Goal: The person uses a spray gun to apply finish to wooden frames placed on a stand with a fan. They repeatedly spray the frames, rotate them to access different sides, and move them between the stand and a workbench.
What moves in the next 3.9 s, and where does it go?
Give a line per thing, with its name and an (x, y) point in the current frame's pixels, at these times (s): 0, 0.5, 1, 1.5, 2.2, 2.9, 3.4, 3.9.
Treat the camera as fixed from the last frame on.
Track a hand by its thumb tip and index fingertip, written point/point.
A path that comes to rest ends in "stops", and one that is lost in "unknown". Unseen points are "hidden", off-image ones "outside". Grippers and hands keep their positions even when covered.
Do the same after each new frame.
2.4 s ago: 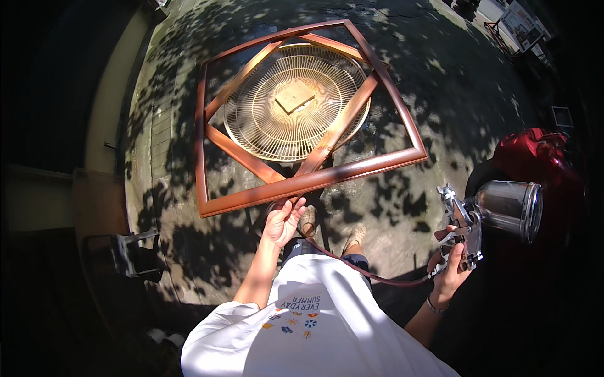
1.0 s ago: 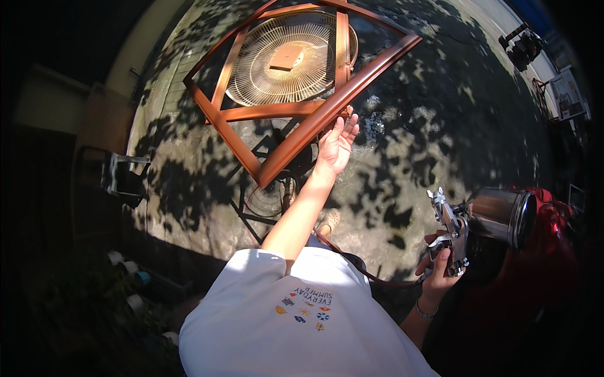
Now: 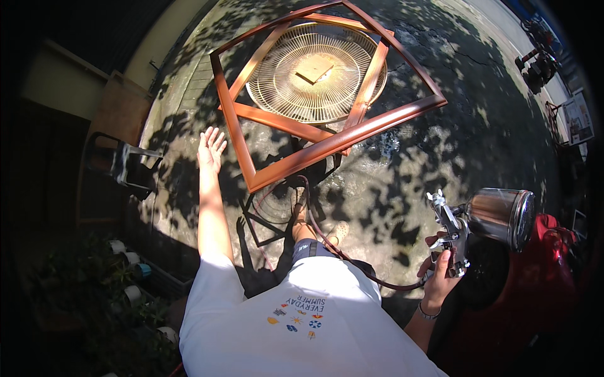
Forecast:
silver spray gun with cup: (472, 224) (468, 218) (475, 217) (522, 225) (307, 284) (451, 188) (519, 137) (476, 167)
red air hose: (363, 273) (364, 263) (369, 268) (358, 279) (243, 289) (304, 281) (365, 251) (326, 290)
left hand: (201, 133)/(212, 128) (199, 120)/(219, 112) (353, 231)/(358, 229) (281, 231)/(269, 236) (188, 225)/(183, 234) (215, 233)/(208, 242) (255, 233)/(244, 241) (235, 229)/(228, 237)
right hand: (446, 250)/(443, 232) (443, 243)/(441, 226) (453, 241)/(452, 221) (501, 240)/(498, 232) (274, 309)/(292, 297) (419, 212)/(419, 214) (498, 150)/(494, 153) (449, 198)/(448, 196)

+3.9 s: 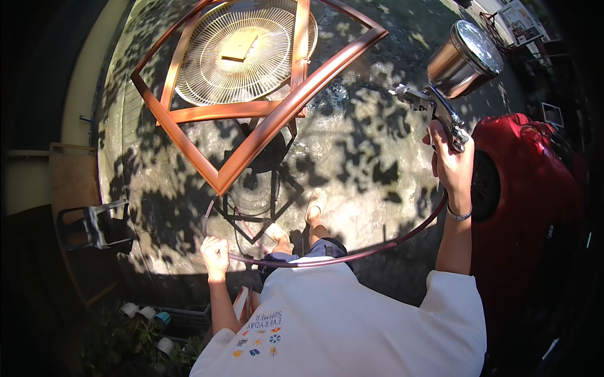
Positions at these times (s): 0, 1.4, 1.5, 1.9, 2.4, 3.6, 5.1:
silver spray gun with cup: (447, 87) (432, 82) (443, 68) (475, 18) (398, 63) (436, 94) outside
red air hose: (340, 259) (321, 258) (329, 246) (363, 216) (317, 279) (305, 250) (135, 189)
left hand: (226, 240)/(223, 251) (207, 245)/(204, 256) (214, 243)/(212, 254) (248, 238)/(242, 248) (210, 245)/(206, 254) (190, 246)/(188, 256) (79, 180)/(81, 195)
right hand: (431, 125)/(428, 123) (416, 120)/(416, 122) (429, 98)/(427, 102) (461, 36)/(465, 57) (389, 108)/(395, 124) (418, 118)/(413, 125) outside

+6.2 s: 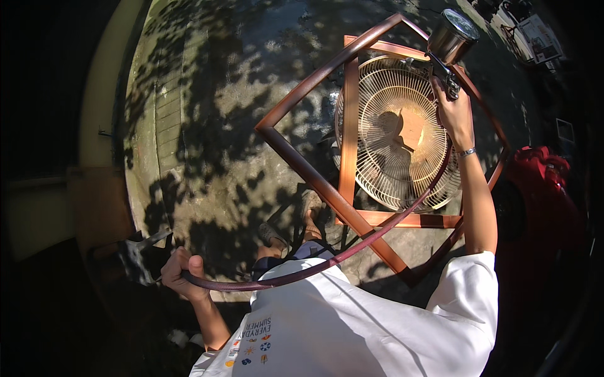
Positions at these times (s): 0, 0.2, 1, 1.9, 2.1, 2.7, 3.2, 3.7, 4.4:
silver spray gun with cup: (446, 55) (461, 45) (417, 105) (446, 16) (480, 23) (518, 308) (472, 351) (504, 312) (531, 265)
red air hose: (340, 257) (346, 242) (291, 323) (331, 273) (343, 228) (338, 326) (366, 349) (418, 334) (466, 297)
large reddish-brown wooden frame: (392, 137) (392, 137) (392, 137) (392, 137) (392, 137) (392, 137) (400, 134) (400, 133) (409, 147)
fan-grille turntable with wooden support frame: (404, 132) (404, 132) (404, 132) (404, 132) (404, 132) (404, 132) (412, 133) (411, 134) (421, 144)
left hand: (198, 257)/(191, 271) (218, 257)/(202, 270) (175, 254)/(175, 264) (208, 283)/(197, 291) (222, 273)/(203, 285) (295, 210)/(303, 208) (330, 197)/(334, 196) (347, 219)/(352, 214) (414, 231)/(419, 224)
right hand: (435, 78)/(434, 83) (449, 61)/(447, 71) (406, 153)/(406, 155) (433, 35)/(441, 55) (462, 32)/(463, 52) (492, 323)/(488, 302) (455, 359)/(460, 344) (489, 322)/(491, 309) (520, 276)/(517, 263)

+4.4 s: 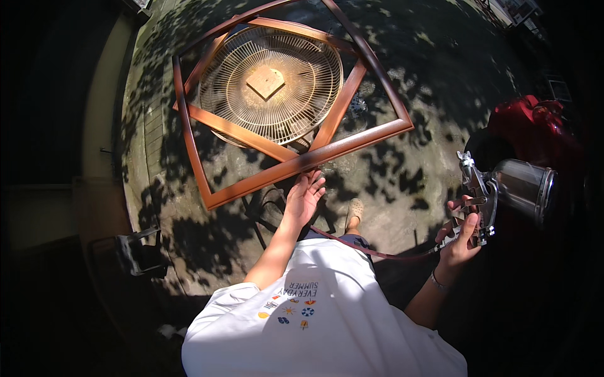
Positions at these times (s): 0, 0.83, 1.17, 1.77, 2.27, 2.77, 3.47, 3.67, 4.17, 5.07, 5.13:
silver spray gun with cup: (495, 193) (508, 172) (509, 173) (535, 122) (486, 94) (440, 196) (445, 163) (462, 108) (476, 24) (381, 213) (397, 180)
red air hose: (373, 254) (449, 237) (451, 237) (428, 220) (399, 232) (361, 287) (365, 291) (386, 268) (412, 212) (332, 319) (337, 310)
left hand: (302, 177)/(310, 170) (351, 134)/(352, 126) (355, 132)/(357, 123) (385, 217)/(371, 229) (303, 240)/(299, 253) (272, 264)/(268, 278) (265, 279)/(265, 291) (276, 275)/(277, 286) (310, 262)/(305, 273) (233, 270)/(232, 281) (235, 270)/(234, 282)
right hand: (475, 216)/(468, 197) (495, 193)/(488, 178) (494, 193)/(489, 180) (522, 137)/(514, 128) (478, 116)/(473, 119) (425, 232)/(428, 227) (432, 203)/(432, 206) (453, 137)/(452, 147) (469, 43)/(471, 57) (379, 260)/(386, 256) (390, 228)/(398, 227)

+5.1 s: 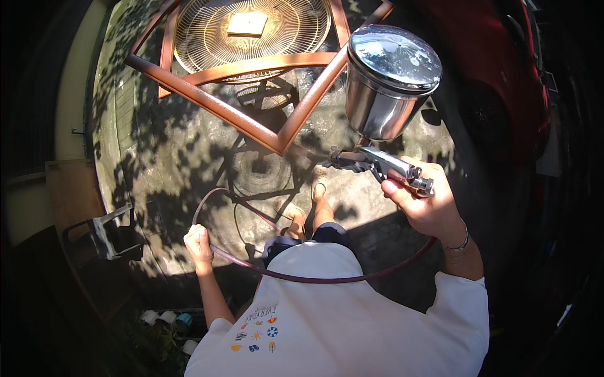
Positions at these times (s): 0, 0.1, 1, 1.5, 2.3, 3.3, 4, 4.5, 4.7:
silver spray gun with cup: (382, 123) (395, 90) (443, 80) (410, 85) outside outside outside outside outside
red air hose: (321, 281) (325, 270) (347, 242) (313, 246) (162, 180) (170, 79) (107, 186) (120, 143) (138, 102)
left hand: (204, 227)/(203, 242) (206, 227)/(205, 242) (220, 225)/(221, 244) (178, 210)/(186, 228) (83, 204)/(87, 209) (84, 156)/(85, 170) (67, 161)/(79, 165) (67, 154)/(76, 159) (69, 150)/(75, 157)
right hand: (384, 181)/(391, 178) (393, 143)/(400, 147) (437, 107)/(431, 110) (413, 139)/(403, 133) outside outside (141, 25)/(150, 28) outside outside

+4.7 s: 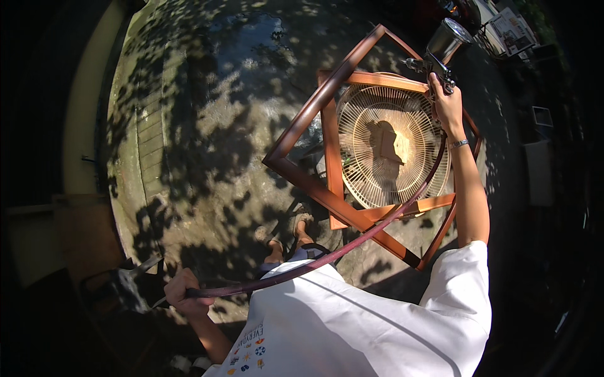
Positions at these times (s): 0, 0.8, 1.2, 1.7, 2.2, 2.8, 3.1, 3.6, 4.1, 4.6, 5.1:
silver spray gun with cup: (440, 55) (428, 92) (357, 215) (296, 318) outside outside outside outside outside outside outside
red air hose: (340, 253) (327, 299) (298, 311) (316, 294) (375, 319) (400, 327) (410, 332) (430, 357) outside outside outside
left hand: (216, 304)/(196, 290) (207, 300)/(197, 290) (209, 287)/(207, 282) (271, 301)/(271, 292) (386, 326)/(383, 318) (429, 326)/(432, 323) (454, 331)/(452, 327) (455, 367)/(453, 365) outside outside outside
right hand: (432, 76)/(430, 86) (418, 130)/(415, 130) (336, 273)/(341, 258) (302, 353)/(305, 339) outside outside outside outside outside outside outside

